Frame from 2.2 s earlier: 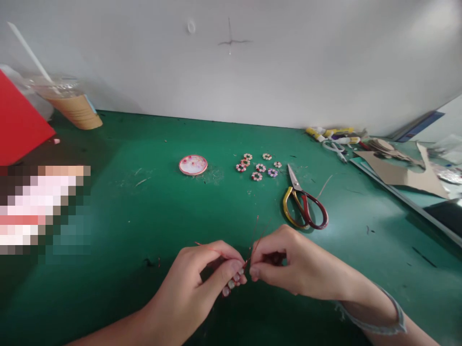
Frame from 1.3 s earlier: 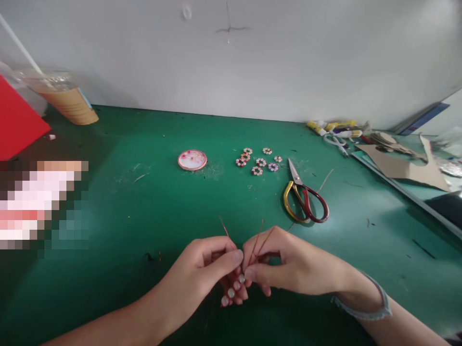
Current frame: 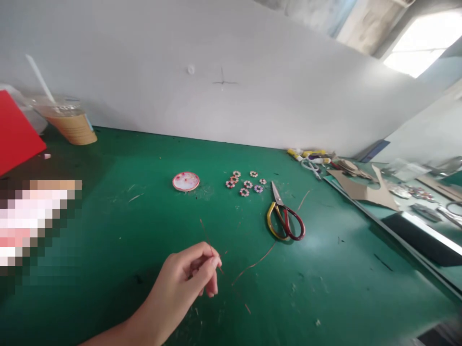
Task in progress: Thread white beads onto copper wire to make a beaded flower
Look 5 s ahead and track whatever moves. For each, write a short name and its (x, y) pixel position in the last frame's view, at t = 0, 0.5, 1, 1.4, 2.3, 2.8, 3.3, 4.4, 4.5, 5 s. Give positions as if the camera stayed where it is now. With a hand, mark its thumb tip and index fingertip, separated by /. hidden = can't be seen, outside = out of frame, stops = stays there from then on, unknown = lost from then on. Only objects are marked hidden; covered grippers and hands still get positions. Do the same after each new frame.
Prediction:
copper wire strung with white beads: (219, 261) (210, 233) (209, 255) (223, 264) (227, 269) (230, 269) (229, 284) (228, 281) (227, 277) (221, 261)
left hand: (219, 256)/(220, 273) (213, 239)/(219, 246) (222, 253)/(226, 259) (234, 269)/(231, 273) (234, 272)/(235, 292) (236, 274)/(235, 299) (239, 280)/(245, 309) unknown

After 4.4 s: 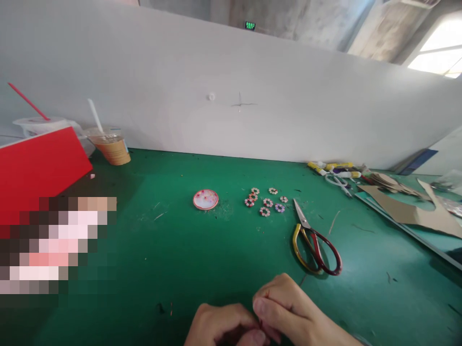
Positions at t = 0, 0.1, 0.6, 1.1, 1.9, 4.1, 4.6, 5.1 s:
copper wire strung with white beads: (260, 325) (258, 319) (248, 295) (241, 277) (241, 291) (244, 280) (245, 280) (247, 285)
single white bead: hidden hidden hidden hidden (252, 245) (253, 256) (253, 257) (253, 263)
right hand: (253, 297)/(273, 336) (251, 300)/(273, 333) (225, 188)/(228, 199) (197, 200)/(198, 195) (252, 242)/(254, 245) (253, 262)/(255, 254) (252, 262)/(255, 254) (252, 264)/(253, 260)

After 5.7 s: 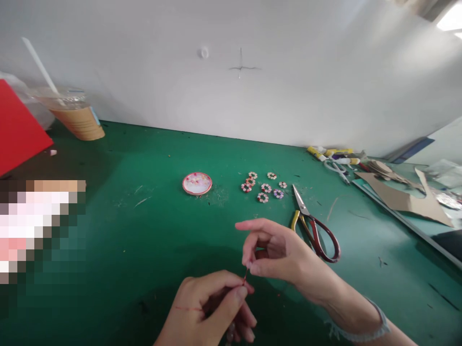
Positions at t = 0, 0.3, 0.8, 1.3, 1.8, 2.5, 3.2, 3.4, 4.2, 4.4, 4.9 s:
copper wire strung with white beads: (243, 285) (239, 289) (240, 280) (238, 274) (239, 278) (243, 284) (246, 287) (245, 289) (245, 297) (247, 288) (245, 283)
single white bead: (248, 265) (242, 272) (239, 282) hidden hidden hidden hidden hidden (249, 289) (247, 287) hidden
left hand: (248, 286)/(253, 303) (247, 281)/(251, 297) (247, 282)/(253, 289) (248, 279)/(248, 311) (248, 280)/(251, 305) (253, 280)/(255, 302) (253, 290)/(256, 325) (250, 291)/(252, 324) (245, 284)/(262, 307) (252, 291)/(260, 315) (247, 285)/(252, 315)
right hand: (246, 273)/(237, 232) (239, 273)/(239, 269) (250, 244)/(263, 251) (237, 266)/(253, 273) (237, 267)/(250, 277) (243, 267)/(260, 293) (242, 274)/(264, 302) (241, 279)/(262, 308) (251, 257)/(273, 284) (251, 256)/(271, 283) (247, 280)/(249, 277)

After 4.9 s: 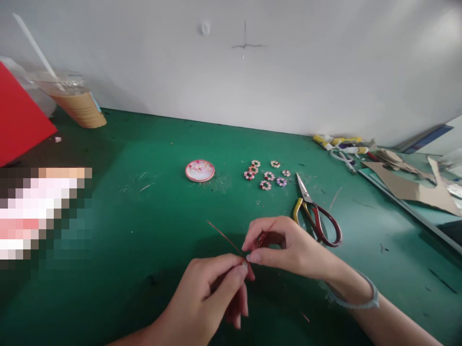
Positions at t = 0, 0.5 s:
left hand: (248, 263)/(252, 290) (244, 267)/(236, 312)
right hand: (247, 258)/(249, 256) (240, 272)/(258, 268)

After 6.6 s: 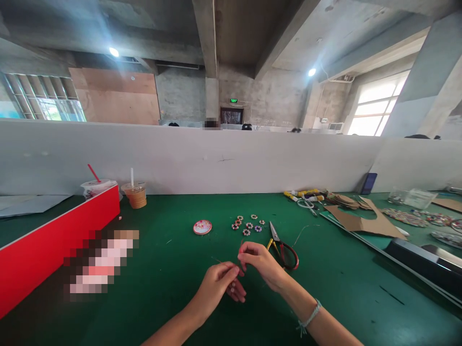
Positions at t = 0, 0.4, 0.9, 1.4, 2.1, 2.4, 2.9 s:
left hand: (243, 269)/(244, 264) (240, 267)/(241, 262) (239, 265)/(241, 263) (241, 270)/(243, 267) (245, 277)/(246, 273) (242, 271)/(244, 271) (241, 268)/(244, 269)
right hand: (236, 255)/(241, 258) (234, 253)/(240, 259) (235, 256)/(242, 259) (236, 258)/(239, 263) (233, 262)/(240, 268) (231, 261)/(238, 269) (237, 250)/(244, 267)

